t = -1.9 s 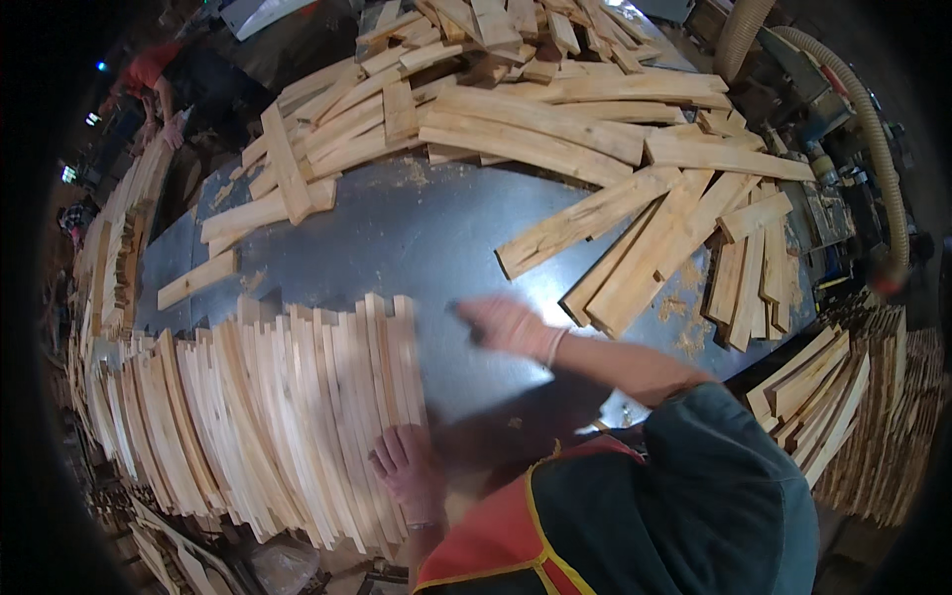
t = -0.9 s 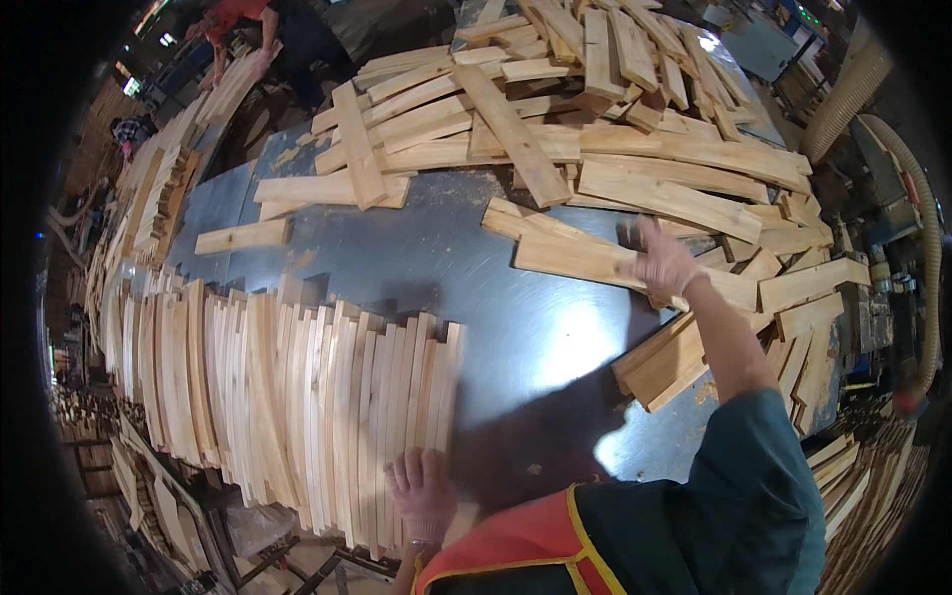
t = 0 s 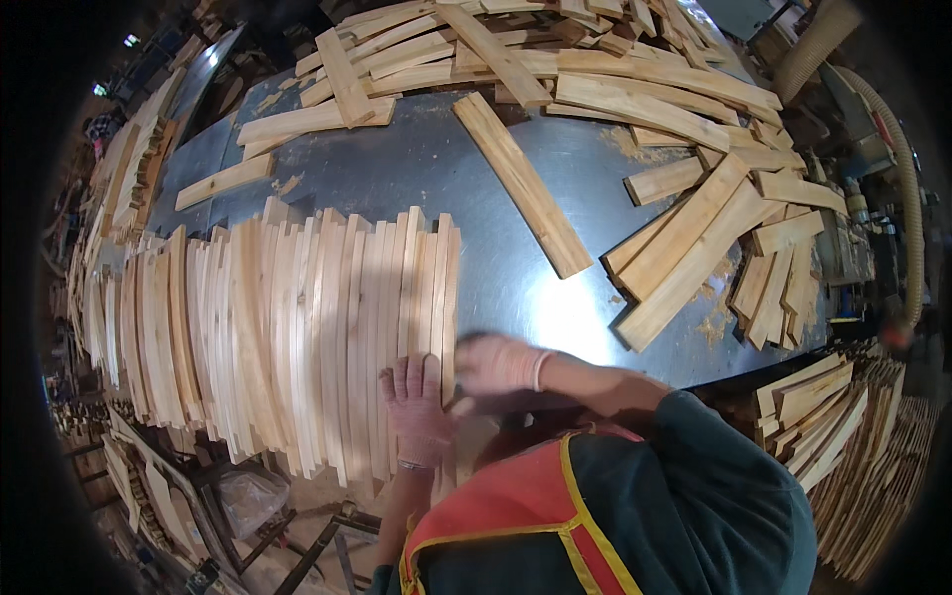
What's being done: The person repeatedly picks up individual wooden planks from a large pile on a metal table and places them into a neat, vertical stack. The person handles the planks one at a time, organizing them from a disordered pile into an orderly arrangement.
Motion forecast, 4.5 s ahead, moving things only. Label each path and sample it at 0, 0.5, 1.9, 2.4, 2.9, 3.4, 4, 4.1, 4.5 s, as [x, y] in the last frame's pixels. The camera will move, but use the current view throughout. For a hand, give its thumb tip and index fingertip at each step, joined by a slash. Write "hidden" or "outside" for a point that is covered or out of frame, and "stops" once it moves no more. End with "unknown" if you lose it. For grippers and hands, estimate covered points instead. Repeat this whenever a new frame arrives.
yellowish wooden plank: [522, 184] [514, 250] [444, 325] hidden hidden hidden hidden hidden hidden
long pale wooden plank: [692, 269] [692, 269] [591, 328] [452, 316] [452, 316] hidden hidden hidden hidden
wide pale wooden plank: [686, 226] [686, 226] [686, 226] [686, 226] [701, 237] [496, 308] [467, 307] [467, 307] hidden
short pale wooden plank: hidden [790, 263] [790, 263] [790, 263] [790, 263] [790, 263] [797, 260] [809, 288] [880, 397]
left hand: [465, 397]/[429, 361] [455, 392]/[431, 351] [457, 392]/[434, 353] [460, 378]/[437, 339] [456, 381]/[438, 341] [465, 369]/[440, 328] [465, 361]/[449, 327] [460, 360]/[444, 326] [464, 359]/[443, 313]
right hand: [466, 366]/[464, 339] [543, 349]/[541, 325] [650, 381]/[647, 346] [520, 278]/[527, 258] [658, 269]/[701, 245] [485, 413]/[502, 378] [716, 308]/[745, 292] [719, 333]/[728, 308] [795, 421]/[814, 401]

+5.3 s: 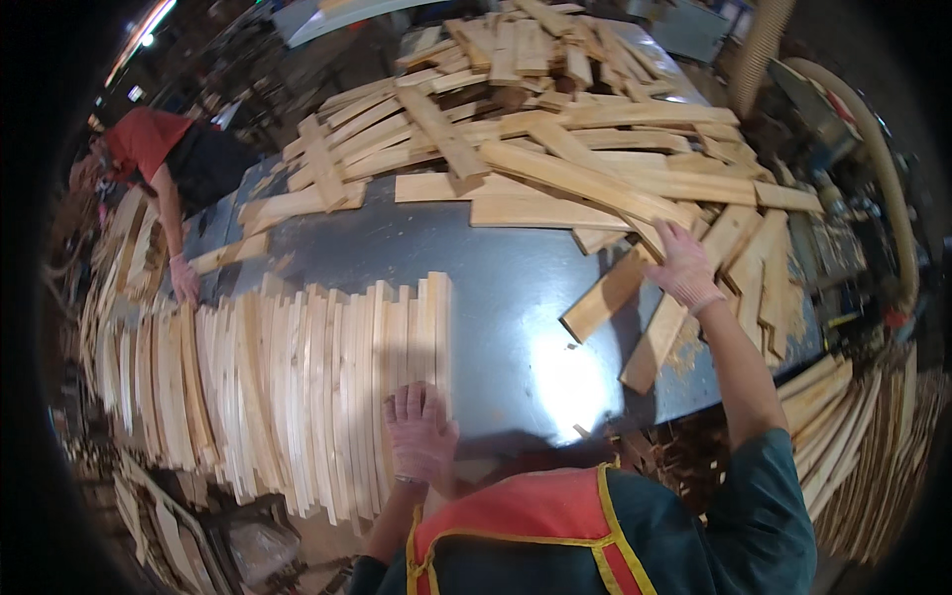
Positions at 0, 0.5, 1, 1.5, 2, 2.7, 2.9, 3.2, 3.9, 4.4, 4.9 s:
long yellowish wooden plank: [588, 183] [574, 175] [485, 359] [420, 343] [288, 386] stops
wide pale wooden plank: [550, 214] [550, 214] [550, 214] [550, 214] [548, 221] [524, 273] [507, 338] [473, 380] [463, 371] hidden hidden
knotty yellowish wooden plank: hidden hidden hidden [556, 224] [556, 224] [472, 296] [496, 313] [496, 313] [477, 378] [474, 359] hidden
pale wooden plank: hidden hidden hidden hidden hidden hidden hidden hidden [739, 208] [678, 173] [619, 187]
long pale wooden plank: hidden hidden hidden hidden hidden hidden hidden hidden [608, 193] [608, 193] [583, 202]
left hand: [451, 423]/[433, 386] [454, 425]/[439, 390] [462, 415]/[439, 385] [427, 469]/[419, 446] [386, 454]/[348, 427] [472, 441]/[434, 410] [476, 441]/[438, 408] [490, 455]/[456, 415] [487, 437]/[465, 398] [480, 430]/[470, 398] [482, 429]/[476, 398]
right hand: [655, 270]/[667, 223] [645, 228]/[644, 190] [484, 428]/[490, 414] [458, 430]/[457, 393] [568, 225]/[574, 182] [551, 308]/[558, 298] [528, 390]/[536, 378] [495, 416]/[493, 397] [496, 481]/[493, 461] [669, 203]/[683, 171] [666, 221]/[657, 174]

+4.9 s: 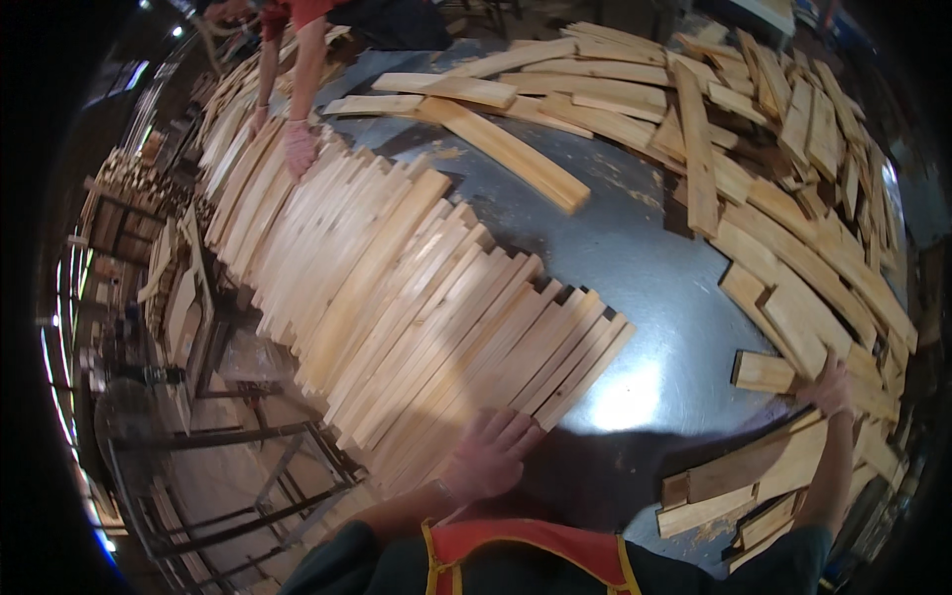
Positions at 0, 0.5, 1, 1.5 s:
pale wooden plank: [803, 336] [674, 454] [524, 510] [536, 504]
long pale wooden plank: [765, 320] [691, 398] [569, 430] [606, 424]
bundle of wooden planks: [528, 379] [528, 379] [528, 379] [570, 402]
left hand: [518, 458]/[537, 431] [527, 457]/[535, 426] [377, 453]/[352, 430] [438, 499]/[446, 489]
right hand: [806, 393]/[834, 344] [693, 448]/[712, 416] [609, 427]/[609, 425] [612, 416]/[639, 398]

